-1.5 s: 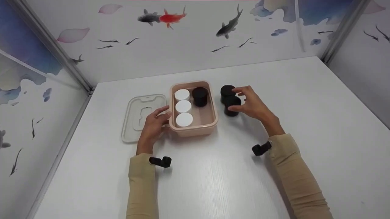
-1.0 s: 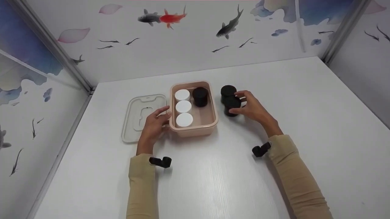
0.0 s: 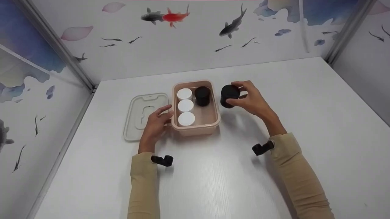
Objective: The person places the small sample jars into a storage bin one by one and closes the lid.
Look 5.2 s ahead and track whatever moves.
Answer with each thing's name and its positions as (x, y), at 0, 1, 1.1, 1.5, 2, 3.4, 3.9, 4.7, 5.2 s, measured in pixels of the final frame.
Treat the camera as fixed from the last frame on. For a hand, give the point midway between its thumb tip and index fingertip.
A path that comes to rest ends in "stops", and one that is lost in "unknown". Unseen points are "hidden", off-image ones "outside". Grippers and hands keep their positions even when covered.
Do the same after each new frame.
black sample jar: (230, 96) (205, 95) (204, 95) (201, 98) (202, 103) (202, 108) stops
right hand: (232, 93) (207, 94) (205, 95) (201, 99) (203, 105) (223, 85) (232, 86) (232, 91) (228, 83)

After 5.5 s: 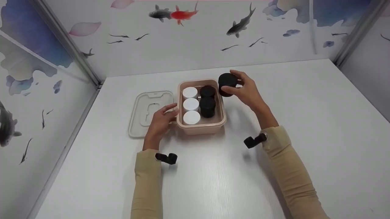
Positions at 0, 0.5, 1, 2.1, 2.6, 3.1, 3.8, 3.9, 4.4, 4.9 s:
black sample jar: (227, 85) (217, 96) (212, 101) (207, 114) (207, 114) (210, 117) stops
left hand: (181, 107) (181, 108) (181, 108) (181, 107) (181, 108) (150, 110) (134, 129) (134, 129) (128, 126) (138, 121)
right hand: (229, 81) (217, 95) (210, 101) (209, 117) (205, 116) (182, 118) (169, 133) (169, 132) (167, 128) (155, 106)

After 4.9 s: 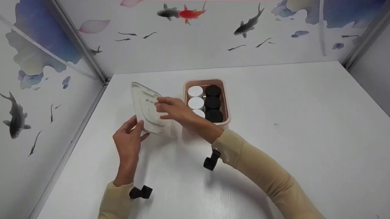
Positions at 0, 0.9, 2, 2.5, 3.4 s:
white plastic bin lid: (153, 110) (176, 113) (200, 95) (204, 99) (206, 102)
left hand: (144, 118) (177, 121) (182, 98) (187, 99) (187, 101)
right hand: (160, 104) (182, 99) (222, 85) (227, 89) (228, 94)

